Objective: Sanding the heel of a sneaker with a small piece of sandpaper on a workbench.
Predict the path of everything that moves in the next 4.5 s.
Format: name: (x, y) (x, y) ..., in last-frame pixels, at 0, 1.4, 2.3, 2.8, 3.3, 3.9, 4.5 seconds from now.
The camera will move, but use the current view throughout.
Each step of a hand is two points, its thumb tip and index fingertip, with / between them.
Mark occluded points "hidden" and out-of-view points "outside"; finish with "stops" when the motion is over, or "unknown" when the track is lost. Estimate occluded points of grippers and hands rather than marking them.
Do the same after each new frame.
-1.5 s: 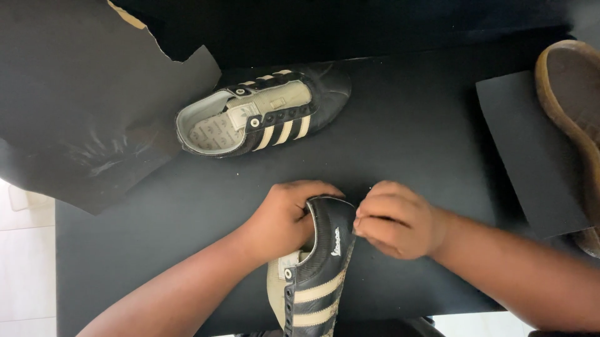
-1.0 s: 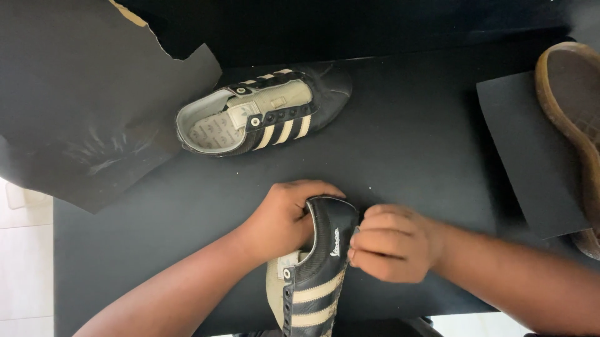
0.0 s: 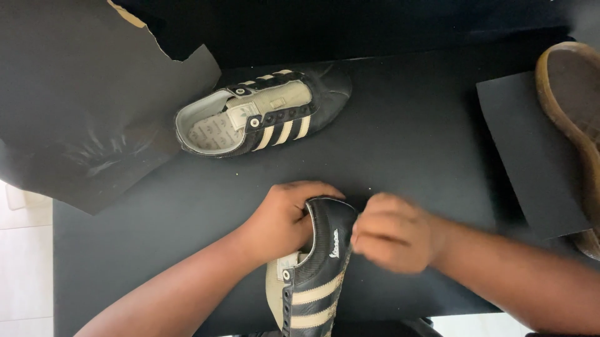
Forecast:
small folded piece of sandpaper: (355, 229) (358, 213) (357, 213) (356, 231) (358, 212) (355, 228) (355, 232)
left hand: (327, 208)/(340, 198) (329, 209)/(341, 199) (331, 210)/(343, 200) (314, 210)/(341, 200) (327, 209)/(341, 199) (328, 208)/(340, 200) (316, 210)/(344, 203)
right hand: (353, 243)/(353, 246) (362, 231)/(355, 229) (362, 217)/(355, 218) (353, 248)/(359, 251) (360, 233)/(355, 232) (350, 245)/(353, 249) (353, 245)/(356, 251)

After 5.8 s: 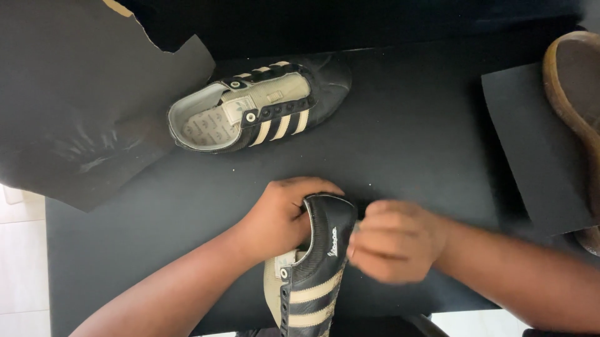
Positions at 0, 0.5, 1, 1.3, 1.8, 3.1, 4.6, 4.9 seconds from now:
small folded piece of sandpaper: (355, 229) (354, 239) (356, 229) (356, 220) (351, 244) (354, 225) (356, 236) (354, 233)
left hand: (327, 205)/(340, 196) (311, 207)/(341, 197) (314, 206)/(341, 197) (315, 207)/(341, 196) (325, 205)/(340, 195) (309, 210)/(340, 196) (327, 205)/(340, 192) (313, 207)/(341, 197)
right hand: (344, 248)/(348, 258) (350, 261)/(355, 261) (353, 246)/(355, 250) (354, 228)/(357, 232) (342, 257)/(342, 271) (352, 243)/(350, 241) (352, 238)/(352, 249) (349, 256)/(355, 255)

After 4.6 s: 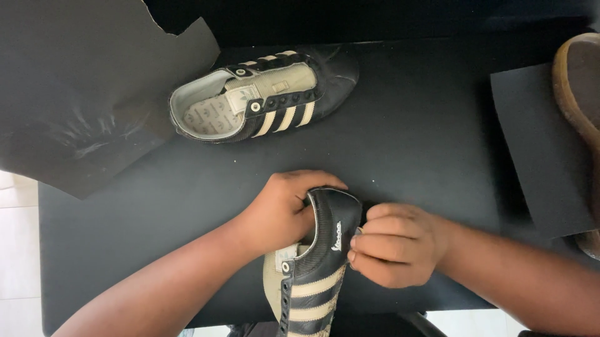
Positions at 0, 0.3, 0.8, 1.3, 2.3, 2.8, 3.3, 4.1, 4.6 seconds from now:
small folded piece of sandpaper: (358, 232) (357, 229) (357, 227) (359, 221) (359, 216) (356, 231) (358, 221) (358, 215) (358, 225)
left hand: (329, 200)/(343, 187) (316, 202)/(345, 192) (310, 203)/(344, 191) (331, 200)/(344, 188) (330, 201)/(342, 187) (315, 203)/(344, 193) (313, 204)/(342, 189) (328, 200)/(341, 185) (326, 201)/(341, 186)
right hand: (354, 234)/(354, 245) (351, 252)/(358, 250) (357, 244)/(360, 240) (351, 243)/(355, 248) (352, 225)/(357, 233) (352, 252)/(357, 251) (355, 240)/(361, 240) (361, 221)/(358, 222) (351, 243)/(355, 252)

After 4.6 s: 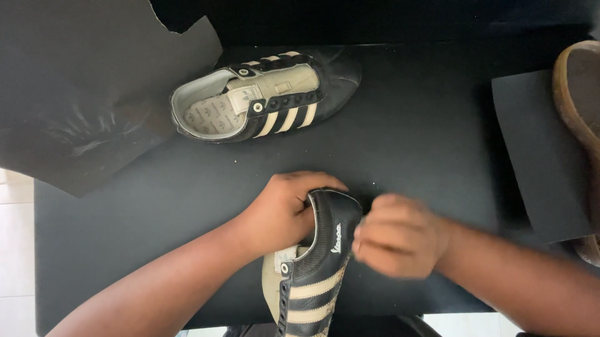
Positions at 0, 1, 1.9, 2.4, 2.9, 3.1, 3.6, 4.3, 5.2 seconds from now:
small folded piece of sandpaper: (359, 227) (363, 213) (359, 228) (360, 216) (358, 231) (360, 214) (357, 232) (376, 191) hidden
right hand: (352, 246)/(356, 254) (362, 221)/(363, 225) (347, 248)/(354, 254) (358, 221)/(360, 228) (354, 243)/(350, 254) (365, 224)/(362, 222) (353, 243)/(351, 258) (384, 187)/(378, 186) (375, 233)/(357, 223)

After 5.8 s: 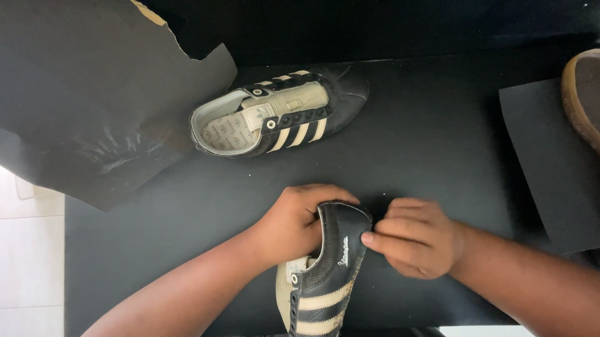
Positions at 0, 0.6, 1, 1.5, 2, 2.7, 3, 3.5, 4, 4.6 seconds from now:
small folded piece of sandpaper: hidden (380, 220) (377, 223) (378, 229) (377, 230) (376, 215) (372, 220) (368, 209) (372, 213) (370, 216)
right hand: (387, 244)/(363, 240) (388, 222)/(383, 209) (384, 223)/(386, 208) (382, 231)/(383, 224) (378, 234)/(380, 223) (384, 231)/(384, 226) (376, 248)/(372, 237) (379, 245)/(365, 229) (379, 230)/(365, 227) (378, 242)/(367, 222)

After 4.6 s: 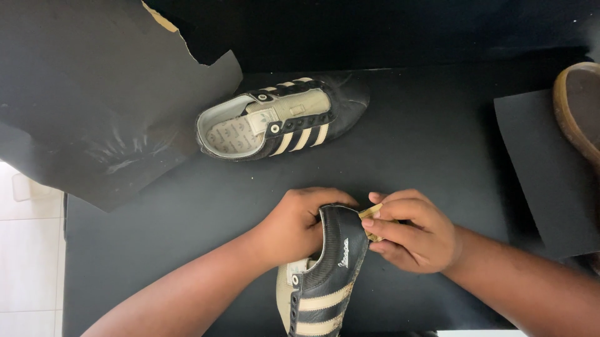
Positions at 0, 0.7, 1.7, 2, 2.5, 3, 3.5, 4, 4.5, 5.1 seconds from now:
right hand: (378, 244)/(368, 224) (368, 239)/(366, 235) (372, 244)/(365, 234) (369, 246)/(367, 240) (371, 240)/(368, 233) (375, 251)/(366, 239) (370, 247)/(369, 239) (378, 243)/(367, 231) (373, 248)/(368, 238) (381, 241)/(367, 231)

